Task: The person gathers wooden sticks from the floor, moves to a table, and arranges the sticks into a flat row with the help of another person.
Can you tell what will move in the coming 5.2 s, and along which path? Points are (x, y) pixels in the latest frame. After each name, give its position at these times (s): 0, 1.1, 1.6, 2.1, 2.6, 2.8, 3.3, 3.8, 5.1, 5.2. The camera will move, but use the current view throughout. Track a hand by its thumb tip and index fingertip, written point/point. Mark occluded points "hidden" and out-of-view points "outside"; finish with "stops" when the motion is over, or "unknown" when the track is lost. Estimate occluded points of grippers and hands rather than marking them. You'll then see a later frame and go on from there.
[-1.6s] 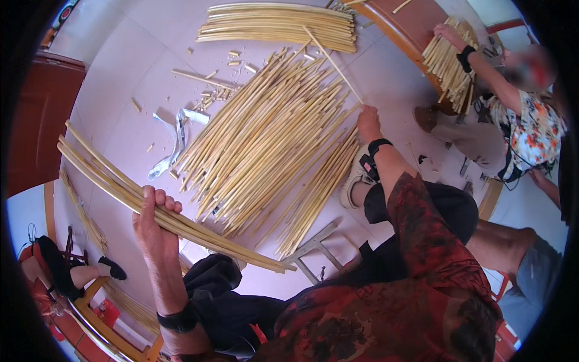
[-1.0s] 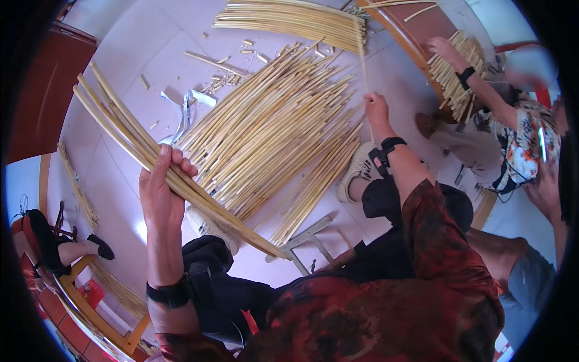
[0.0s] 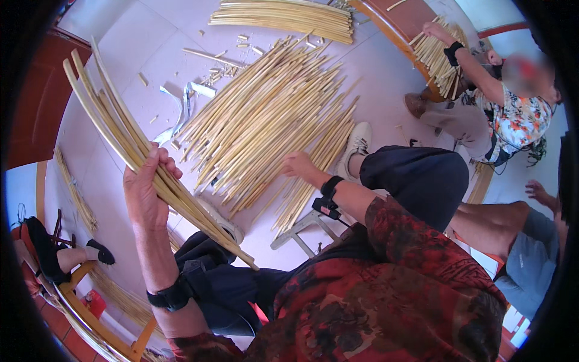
bundle of pale wooden sticks: (158, 174) hidden (169, 169) (190, 156) (206, 143) (208, 144) (188, 144) (151, 138) (174, 109) (168, 128)
long thin wooden stick: (306, 156) (304, 165) (307, 156) (294, 120) (247, 143) (229, 149) (199, 145) hidden hidden hidden
right hand: (283, 159)/(279, 161) (294, 154)/(293, 156) (303, 147)/(304, 149) (287, 125)/(286, 126) (244, 154)/(249, 157) (228, 156)/(239, 161) (223, 168)/(223, 165) (235, 205)/(236, 180) (304, 144)/(301, 141) (303, 134)/(299, 132)

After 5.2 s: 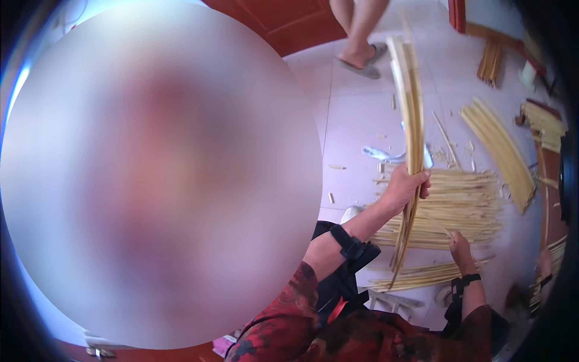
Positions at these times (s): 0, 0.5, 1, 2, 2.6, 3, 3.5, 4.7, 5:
bundle of pale wooden sticks: (414, 158) (203, 195) (251, 218) (307, 271) stops
left hand: (428, 171)/(425, 177) (171, 166)/(174, 174) (260, 221)/(259, 224) (304, 287)/(300, 284) (232, 277)/(238, 276) (212, 296)/(220, 296) (242, 272)/(251, 271) (243, 213)/(254, 209) (261, 238)/(270, 236)
right hand: (450, 242)/(449, 238) (443, 235)/(441, 230) (437, 226)/(435, 221) (438, 233)/(432, 228) (232, 158)/(234, 158) (201, 141)/(203, 146) (170, 209)/(178, 209) (200, 276)/(202, 272) (186, 264)/(188, 263)

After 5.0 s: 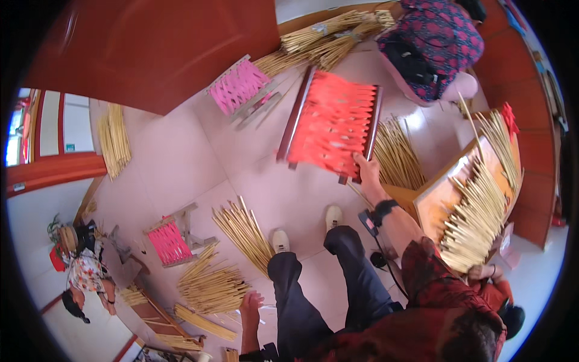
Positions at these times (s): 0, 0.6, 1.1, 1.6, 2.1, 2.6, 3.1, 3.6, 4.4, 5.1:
red woven folding stool: (331, 122) (339, 286) (335, 295) (319, 305) (318, 302) (329, 297) hidden hidden hidden hidden
left hand: (257, 298)/(259, 294) (288, 271)/(289, 258) (327, 289)/(333, 275) (311, 297)/(314, 289) (315, 293)/(318, 289) (326, 301)/(323, 298) (335, 278)/(336, 277) (390, 268)/(393, 260) (423, 253)/(439, 248) (428, 238)/(433, 237)
right hand: (361, 147)/(364, 143) (357, 284)/(362, 274) (339, 297)/(339, 290) (324, 297)/(324, 297) (427, 275)/(437, 265) (437, 263)/(446, 255) (436, 261)/(448, 254) (440, 254)/(450, 249) (442, 255)/(449, 250) (441, 259)/(450, 257)

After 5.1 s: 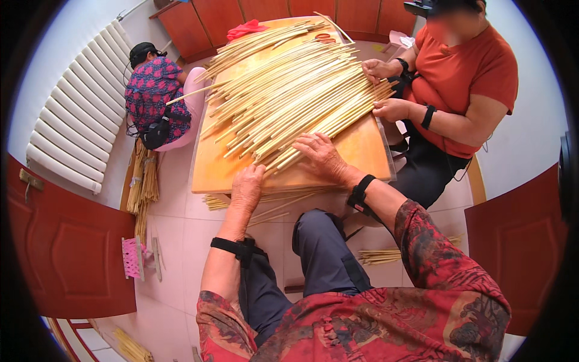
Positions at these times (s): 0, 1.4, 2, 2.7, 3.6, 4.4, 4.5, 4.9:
left hand: (260, 178)/(263, 169) (275, 231)/(279, 223) (261, 243)/(261, 237) (258, 247)/(256, 241) (257, 251)/(255, 247) stops
right hand: (306, 159)/(298, 144) (322, 165)/(317, 153) (323, 166)/(320, 154) (327, 164)/(323, 154) (328, 170)/(325, 163) (323, 171)/(321, 165) (322, 171)/(320, 165) (325, 158)/(322, 151)

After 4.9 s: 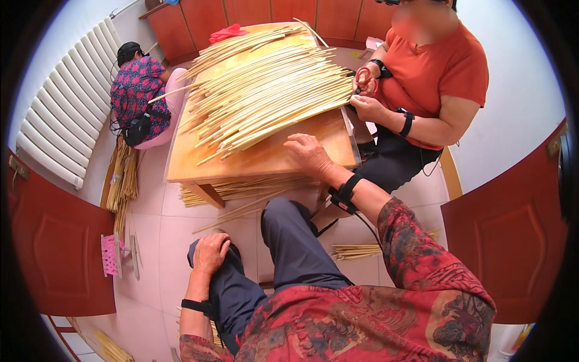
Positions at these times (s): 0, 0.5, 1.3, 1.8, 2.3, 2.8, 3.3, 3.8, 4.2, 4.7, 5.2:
stitched mat of pale sticks: (270, 100) (270, 100) (270, 100) (270, 100) (270, 100) (275, 99) (271, 90) (270, 90) (272, 92) (251, 113) (220, 142)
left hand: (228, 243)/(226, 240) (228, 242)/(226, 238) (229, 240)/(228, 235) (228, 241)/(226, 237) (230, 241)/(228, 238) (229, 241)/(227, 236) (242, 196)/(239, 185) (222, 131)/(239, 142) (236, 142)/(245, 145) (216, 159)/(215, 156) (171, 202)/(172, 194)
right hand: (292, 151)/(290, 144) (310, 125)/(313, 115) (305, 127)/(302, 114) (303, 127)/(298, 113) (305, 130)/(297, 114) (308, 126)/(302, 118) (300, 97)/(294, 95) (298, 103)/(292, 100) (289, 130)/(288, 128) (277, 136)/(274, 132) (310, 108)/(308, 106)

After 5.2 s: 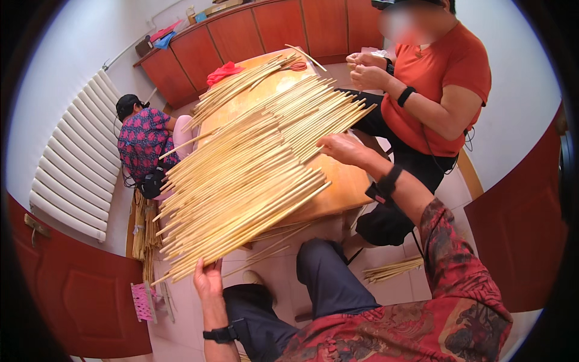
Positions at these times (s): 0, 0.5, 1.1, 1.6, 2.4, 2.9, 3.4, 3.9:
stitched mat of pale sticks: (237, 195) (235, 238) (227, 250) (249, 271) (243, 276) (243, 272) (243, 277) (245, 271)
left hand: (199, 258)/(198, 249) (189, 310)/(188, 299) (184, 320)/(184, 308) (195, 332)/(197, 323) (189, 335)/(193, 330) stops
right hand: (321, 148)/(319, 145) (247, 152)/(250, 145) (239, 182)/(238, 179) (276, 196)/(276, 195) (280, 160)/(284, 141) (277, 139)/(283, 125) unknown

